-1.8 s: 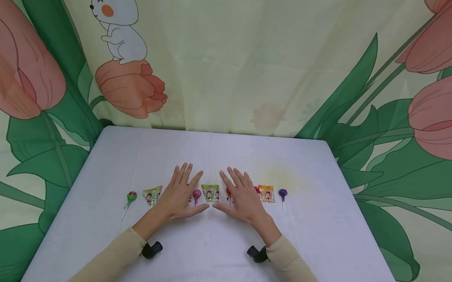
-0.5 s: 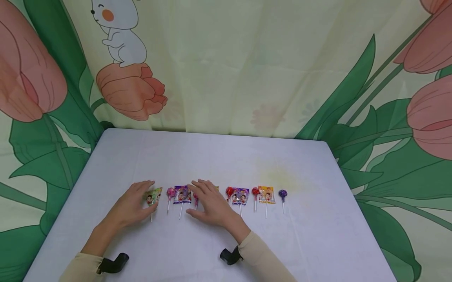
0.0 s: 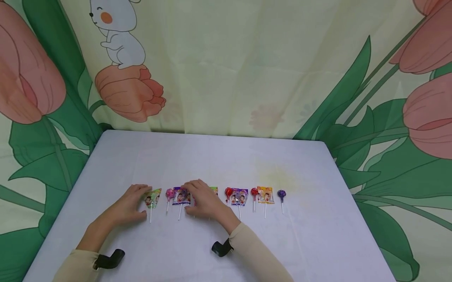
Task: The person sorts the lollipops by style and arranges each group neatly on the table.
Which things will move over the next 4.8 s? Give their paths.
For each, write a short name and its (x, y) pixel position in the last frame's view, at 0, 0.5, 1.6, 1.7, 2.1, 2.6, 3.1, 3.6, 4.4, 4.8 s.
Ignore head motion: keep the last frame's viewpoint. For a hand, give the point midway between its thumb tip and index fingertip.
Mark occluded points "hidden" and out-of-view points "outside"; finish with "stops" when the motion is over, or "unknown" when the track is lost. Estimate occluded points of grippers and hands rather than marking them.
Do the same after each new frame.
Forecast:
green flat-packet lollipop: (153, 199) (153, 198) (154, 192) (155, 188) (159, 175) (160, 167) stops
left hand: (150, 202) (153, 202) (154, 195) (156, 191) (159, 177) (162, 170) stops

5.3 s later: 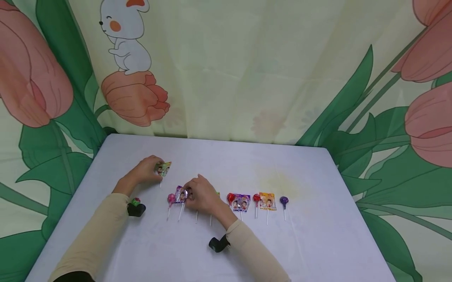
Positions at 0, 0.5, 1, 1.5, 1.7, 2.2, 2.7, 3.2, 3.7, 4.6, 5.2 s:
purple flat-packet lollipop: (184, 194) (185, 177) (182, 172) stops
right hand: (187, 196) (189, 178) (185, 172) (184, 170) (184, 170) (184, 171) (188, 171) (189, 177) (193, 184) (206, 197) (211, 201)

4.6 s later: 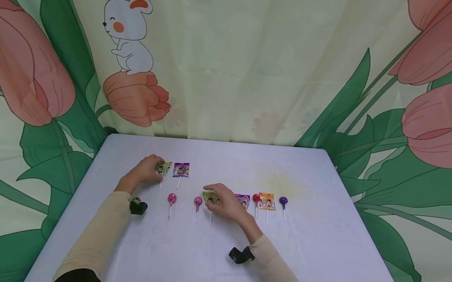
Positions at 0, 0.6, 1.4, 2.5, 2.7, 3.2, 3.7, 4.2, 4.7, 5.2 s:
green flat-packet lollipop: (211, 199) (211, 199) (213, 200) (212, 201) (211, 199) (210, 191) (208, 180) (204, 174) (201, 171) (199, 170)
right hand: (206, 197) (211, 201) (211, 203) (211, 204) (212, 202) (211, 192) (208, 182) (203, 175) (200, 172) (198, 172)

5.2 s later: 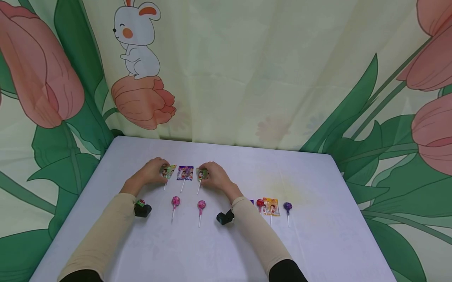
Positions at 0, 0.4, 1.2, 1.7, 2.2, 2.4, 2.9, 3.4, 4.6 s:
right hand: (202, 176) (203, 176) (203, 176) (202, 177) (205, 181) (206, 182) (209, 186) (211, 191) (225, 196)

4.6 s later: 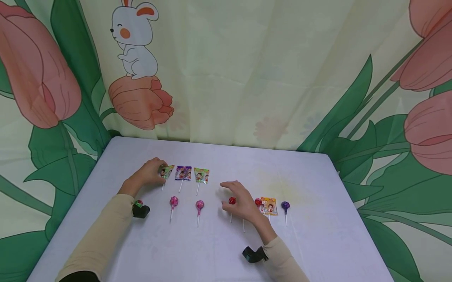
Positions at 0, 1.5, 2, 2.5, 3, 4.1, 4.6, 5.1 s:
purple flat-packet lollipop: (248, 203) (248, 203) (242, 208) (244, 208) (244, 208) (243, 206) (244, 203) (243, 191)
right hand: (223, 195) (244, 209) (244, 210) (245, 209) (245, 209) (245, 206) (246, 204) (247, 192)

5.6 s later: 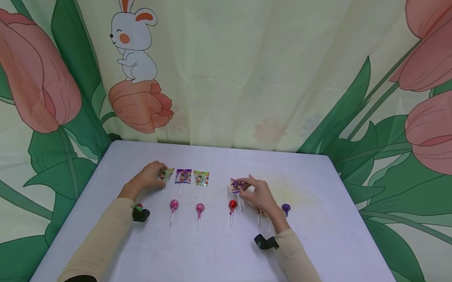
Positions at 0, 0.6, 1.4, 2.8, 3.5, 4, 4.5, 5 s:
purple flat-packet lollipop: (237, 186) (227, 180) (220, 177) stops
right hand: (241, 187) (230, 181) (222, 178) (222, 179) (228, 186) (232, 193) (240, 196) (252, 197)

